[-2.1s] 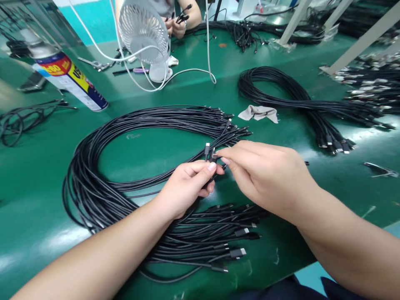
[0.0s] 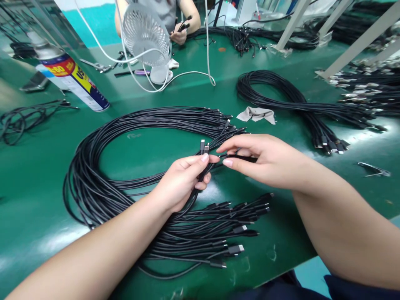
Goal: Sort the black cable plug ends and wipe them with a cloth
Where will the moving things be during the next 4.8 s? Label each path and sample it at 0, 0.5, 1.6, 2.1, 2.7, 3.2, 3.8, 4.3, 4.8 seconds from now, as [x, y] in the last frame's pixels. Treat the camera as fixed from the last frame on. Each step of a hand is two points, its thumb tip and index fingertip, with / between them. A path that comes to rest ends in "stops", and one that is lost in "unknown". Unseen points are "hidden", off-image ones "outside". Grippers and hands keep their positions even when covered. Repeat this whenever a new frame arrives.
small bunch of black USB cables: [205, 167] [206, 167] [201, 159] [204, 162] [203, 155] [202, 154] [202, 156] [203, 155] [206, 155]
black pen-shaped craft knife: [248, 158] [247, 147] [250, 141] [239, 153] [247, 158] [252, 158] [255, 159] [262, 157] [236, 153]
left hand: [215, 154]/[221, 161] [216, 157]/[222, 163] [224, 167]/[216, 169] [228, 173]/[215, 172] [217, 157]/[218, 165] [219, 159]/[215, 174] [218, 161]/[215, 176] [218, 160]/[214, 176] [220, 159]/[221, 167]
right hand: [224, 162]/[216, 156] [226, 145]/[228, 155] [229, 145]/[241, 159] [217, 156]/[218, 164] [225, 155]/[217, 157] [220, 157]/[213, 155] [222, 157]/[215, 152] [226, 157]/[215, 149] [215, 156]/[211, 153]

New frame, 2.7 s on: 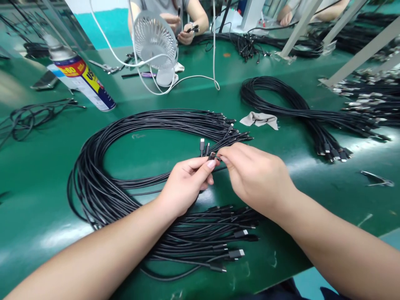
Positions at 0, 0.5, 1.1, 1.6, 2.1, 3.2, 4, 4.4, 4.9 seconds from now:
small bunch of black USB cables: [207, 157] [205, 156] [205, 158] [206, 157] [209, 157] [212, 160] [212, 162] stops
black pen-shaped craft knife: [250, 162] [255, 162] [259, 163] [265, 161] [239, 156] [248, 152] [242, 160] [247, 156] [241, 154]
left hand: [220, 160]/[221, 167] [223, 162]/[218, 176] [222, 163]/[217, 178] [221, 162]/[217, 178] [223, 162]/[223, 169] [226, 168]/[228, 171] [228, 169]/[229, 173] [228, 169]/[228, 176] [228, 170]/[224, 179]
right hand: [229, 158]/[220, 159] [223, 159]/[217, 157] [225, 160]/[218, 155] [229, 159]/[218, 151] [218, 158]/[214, 156] [229, 152]/[226, 158] [223, 160]/[225, 167] [230, 156]/[227, 163] [224, 152]/[228, 161]

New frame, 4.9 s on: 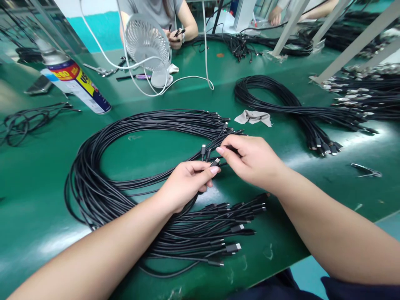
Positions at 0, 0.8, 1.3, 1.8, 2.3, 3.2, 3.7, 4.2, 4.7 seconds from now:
small bunch of black USB cables: [208, 161] [210, 159] [212, 164] [211, 166] [211, 166] [212, 165] [212, 168] stops
black pen-shaped craft knife: [234, 151] [248, 143] [243, 154] [247, 149] [247, 150] hidden hidden [258, 161] [259, 161]
left hand: [223, 167]/[219, 176] [219, 169]/[224, 171] [219, 161]/[222, 179] [216, 158]/[217, 177] [214, 161]/[213, 184] [215, 160]/[217, 177] [217, 160]/[214, 179] stops
right hand: [219, 149]/[223, 158] [227, 148]/[216, 130] [218, 154]/[216, 161] [225, 146]/[223, 152] [223, 151]/[222, 159] [229, 149]/[225, 145] [229, 160]/[218, 160] stops

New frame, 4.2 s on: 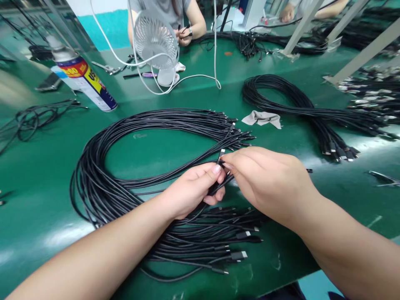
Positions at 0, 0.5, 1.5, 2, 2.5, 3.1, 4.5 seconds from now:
black pen-shaped craft knife: [269, 166] [270, 165] [275, 165] [275, 167] [274, 168] [277, 169] [273, 136]
right hand: [233, 165]/[224, 161] [234, 163]/[224, 159] [237, 166]/[226, 160] [235, 167]/[226, 162] [236, 167]/[227, 164] [236, 168]/[226, 163] [260, 137]/[264, 142]

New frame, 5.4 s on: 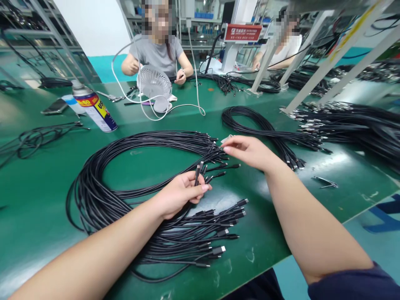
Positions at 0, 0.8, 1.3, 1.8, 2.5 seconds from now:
small bunch of black USB cables: [199, 178] [197, 177] [195, 173] [194, 174] [185, 186]
left hand: [213, 186]/[204, 185] [215, 189]/[201, 182] [210, 178]/[197, 177] [204, 171]/[196, 172] [203, 168]/[199, 165]
right hand: [225, 148]/[222, 146] [248, 137]/[248, 152] [319, 112]/[282, 108] [233, 143]/[234, 136] unknown

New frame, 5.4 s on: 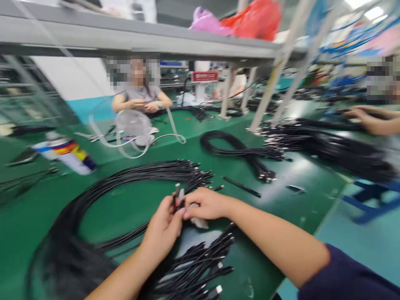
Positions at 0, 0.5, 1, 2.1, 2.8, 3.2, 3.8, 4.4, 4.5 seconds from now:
small bunch of black USB cables: [177, 203] [179, 202] [178, 202] [182, 208] [183, 208] [183, 210] [181, 207] [188, 210] [189, 211]
grey wiping cloth: [194, 212] [193, 213] [192, 209] [193, 209] [194, 209] [200, 191] [195, 214] [200, 203] [198, 202]
left hand: [185, 214]/[177, 212] [189, 203]/[183, 205] [187, 201]/[183, 205] [194, 209]/[189, 214] [195, 208]/[191, 219] [193, 206]/[187, 216] [191, 206]/[188, 215] [196, 212]/[192, 226] [197, 213]/[195, 225]
right hand: [175, 227]/[187, 221] [186, 207]/[195, 207] [187, 200]/[193, 204] [186, 199]/[197, 205] [190, 201]/[195, 208] [200, 179]/[209, 189] [191, 208]/[194, 218] [198, 189]/[206, 198] [196, 191]/[204, 201]

